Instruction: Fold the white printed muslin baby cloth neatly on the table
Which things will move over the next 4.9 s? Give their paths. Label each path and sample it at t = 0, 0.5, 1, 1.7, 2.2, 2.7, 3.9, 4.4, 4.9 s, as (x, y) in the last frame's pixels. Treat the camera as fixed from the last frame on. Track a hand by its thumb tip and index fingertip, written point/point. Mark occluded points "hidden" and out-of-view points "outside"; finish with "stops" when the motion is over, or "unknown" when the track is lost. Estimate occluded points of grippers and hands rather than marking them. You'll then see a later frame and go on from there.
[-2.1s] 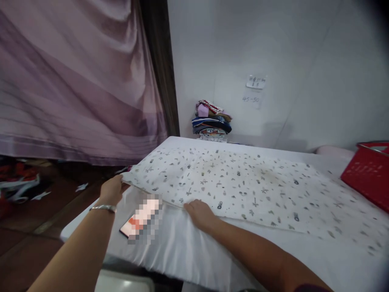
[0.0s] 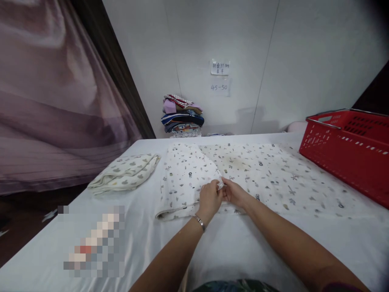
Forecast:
white printed muslin cloth: (246, 175) (243, 174) (241, 171) (225, 177) (270, 156) (257, 172) (257, 169) (257, 173) (261, 173)
left hand: (219, 190)/(219, 185) (224, 189)/(225, 188) (190, 197)/(193, 189) (171, 205)/(166, 199) (221, 197)/(227, 191) (215, 201)/(214, 197) (226, 202)/(225, 197) (225, 207)/(218, 203) (220, 201)/(220, 196)
right hand: (221, 179)/(218, 185) (222, 180)/(222, 187) (220, 175)/(221, 176) (219, 140)/(217, 141) (348, 127)/(342, 120) (336, 190)/(338, 191) (357, 202)/(362, 207) unknown

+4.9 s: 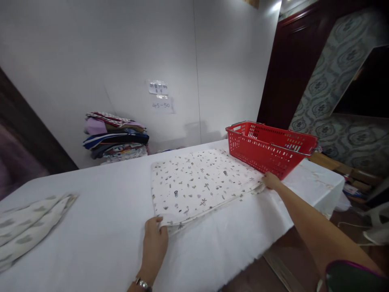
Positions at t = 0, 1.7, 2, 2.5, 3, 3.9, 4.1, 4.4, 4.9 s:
white printed muslin cloth: (201, 181) (138, 185) (145, 200) (146, 209) (147, 214) (152, 208) (154, 204) (155, 201) (153, 198)
left hand: (161, 225)/(161, 220) (1, 266)/(20, 252) outside outside outside (141, 212)/(142, 203) (148, 208)/(147, 197) (147, 210)/(147, 198) (150, 197)/(149, 191)
right hand: (263, 180)/(262, 179) (218, 168)/(215, 168) (221, 196)/(219, 195) (228, 205)/(225, 206) (228, 212)/(227, 211) (201, 173)/(199, 173) (194, 163)/(197, 162) (190, 160)/(194, 156) (182, 168)/(179, 164)

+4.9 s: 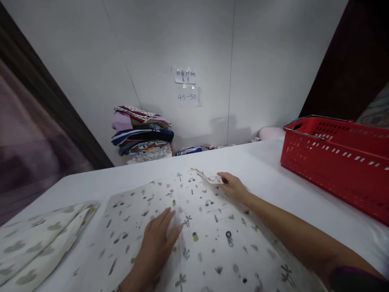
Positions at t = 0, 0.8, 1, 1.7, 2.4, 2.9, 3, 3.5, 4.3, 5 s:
left hand: (180, 228)/(177, 213) (216, 191)/(216, 184) (218, 195)/(218, 184) (218, 199)/(212, 180) (217, 191)/(221, 189) (216, 194)/(216, 186) (216, 193)/(217, 186) (217, 190)/(214, 178) (168, 183)/(169, 180) (176, 173)/(174, 172)
right hand: (221, 184)/(217, 176) (221, 193)/(221, 177) (222, 191)/(218, 184) (226, 184)/(222, 181) (223, 187)/(218, 186) (223, 188)/(217, 187) (223, 188)/(217, 187) (224, 181)/(221, 182) (229, 165)/(229, 165) (228, 163)/(230, 165)

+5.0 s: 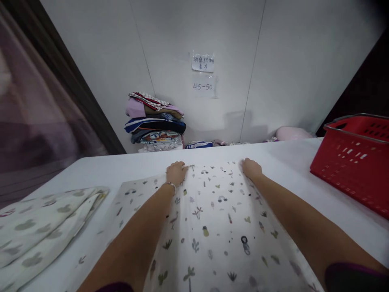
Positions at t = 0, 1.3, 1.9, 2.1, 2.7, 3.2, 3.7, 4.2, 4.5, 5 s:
white printed muslin cloth: (196, 221) (198, 229) (198, 226) (197, 224) (195, 233) (178, 269) (183, 275) (186, 274) (184, 280) (181, 283)
left hand: (187, 167)/(185, 166) (130, 181)/(124, 179) (149, 197)/(146, 188) (166, 192)/(164, 181) (177, 207)/(178, 192) outside/(158, 265) outside outside outside outside
right hand: (244, 162)/(246, 164) (240, 162)/(246, 163) (223, 179)/(223, 170) (210, 184)/(210, 171) (204, 257)/(194, 224) outside outside outside outside outside

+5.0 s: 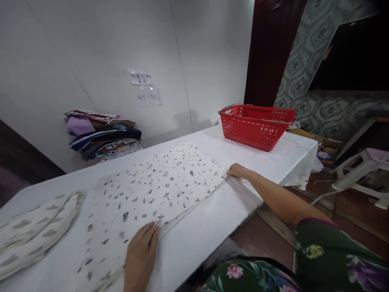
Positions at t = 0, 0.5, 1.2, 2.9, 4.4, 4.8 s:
left hand: (158, 232)/(158, 229) (160, 233)/(159, 227) (157, 233)/(157, 228) (159, 234)/(159, 227) outside (103, 288)/outside

